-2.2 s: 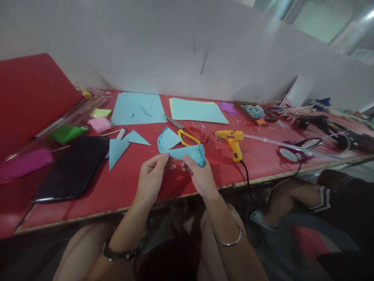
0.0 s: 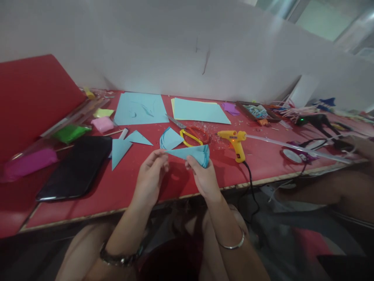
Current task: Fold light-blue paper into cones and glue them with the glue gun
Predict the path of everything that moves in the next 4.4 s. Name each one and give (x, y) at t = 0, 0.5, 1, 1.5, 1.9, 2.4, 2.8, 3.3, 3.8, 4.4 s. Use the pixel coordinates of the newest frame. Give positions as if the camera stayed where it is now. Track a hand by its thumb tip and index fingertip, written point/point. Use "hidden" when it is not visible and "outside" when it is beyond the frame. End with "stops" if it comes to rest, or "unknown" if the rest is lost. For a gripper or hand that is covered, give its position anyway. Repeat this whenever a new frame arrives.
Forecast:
light-blue layered paper cone: (193, 154) (192, 154) (192, 154) (192, 155) (189, 156) (185, 155) (176, 153) (172, 154) (170, 165) (174, 174)
left hand: (170, 157)/(165, 154) (169, 156)/(165, 157) (170, 156)/(162, 161) (171, 156)/(166, 163) (184, 161)/(179, 167) (180, 159)/(174, 165) (171, 155)/(165, 161) (161, 151)/(157, 152) (172, 158)/(169, 165) (173, 168)/(172, 174)
right hand: (187, 156)/(189, 159) (187, 156)/(188, 161) (186, 157)/(187, 161) (185, 158)/(186, 162) (185, 159)/(187, 160) (190, 155)/(186, 161) (190, 155)/(183, 153) (192, 157)/(180, 159) (171, 172)/(174, 183) (176, 164)/(177, 165)

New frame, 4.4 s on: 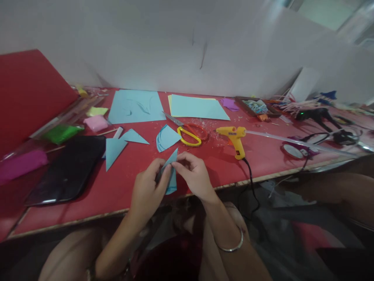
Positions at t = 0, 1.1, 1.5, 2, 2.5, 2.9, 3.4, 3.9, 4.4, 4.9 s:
light-blue layered paper cone: (170, 173) (165, 173) (165, 178) (165, 181) (165, 182) stops
left hand: (170, 168)/(168, 174) (158, 169)/(158, 167) (157, 162)/(158, 160) (155, 163)/(156, 165) (155, 162)/(156, 163) (155, 160)/(155, 164) (158, 161)/(154, 166) (157, 160)/(155, 164) (155, 161)/(156, 163) (153, 162)/(156, 165)
right hand: (172, 163)/(173, 164) (154, 161)/(150, 167) (157, 162)/(152, 167) (156, 165)/(152, 170) (156, 165)/(152, 169) (158, 165)/(153, 167) (158, 167)/(152, 170) (156, 167)/(153, 172) (157, 166)/(154, 170) (157, 168)/(159, 175)

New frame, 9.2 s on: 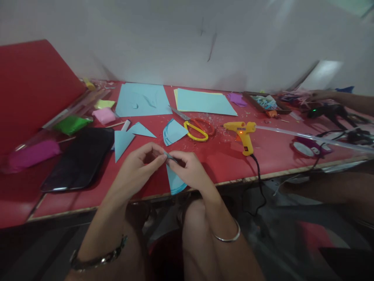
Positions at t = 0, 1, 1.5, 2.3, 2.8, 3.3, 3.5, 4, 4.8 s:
left hand: (167, 155)/(165, 159) (168, 155)/(165, 158) (167, 154)/(164, 157) (161, 148)/(162, 155) (149, 140)/(157, 148) (155, 145)/(154, 151) (146, 140)/(143, 153) (133, 137)/(136, 164) (176, 195)/(147, 216)

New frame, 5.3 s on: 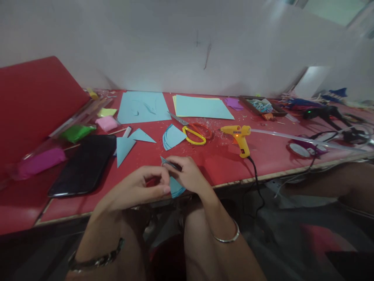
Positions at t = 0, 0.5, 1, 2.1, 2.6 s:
light-blue layered paper cone: (174, 181) (173, 181) (173, 180) (155, 157) (151, 156)
left hand: (172, 186)/(161, 192) (168, 163)/(165, 160) (166, 161)/(163, 161) (155, 148)/(152, 155) (168, 157)/(162, 171)
right hand: (164, 166)/(162, 172) (169, 166)/(171, 174) (169, 166)/(167, 172) (170, 157)/(171, 160) (205, 149)/(204, 155)

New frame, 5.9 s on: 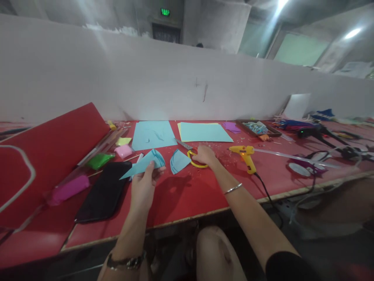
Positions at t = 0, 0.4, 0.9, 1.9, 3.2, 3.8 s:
light-blue layered paper cone: (146, 164) (168, 137) (157, 111) (153, 105) (160, 104) (159, 107)
scissors with yellow and red handles: (192, 151) (191, 131) (184, 138) stops
left hand: (157, 161)/(154, 164) (176, 138)/(172, 141) (165, 107)/(165, 114) (164, 103)/(167, 114) (169, 102)/(171, 113) (168, 107)/(170, 117)
right hand: (194, 158)/(196, 156) (187, 137)/(189, 139) (178, 146)/(185, 143) (181, 144)/(187, 143) (182, 143)/(188, 142) (182, 141)/(187, 145)

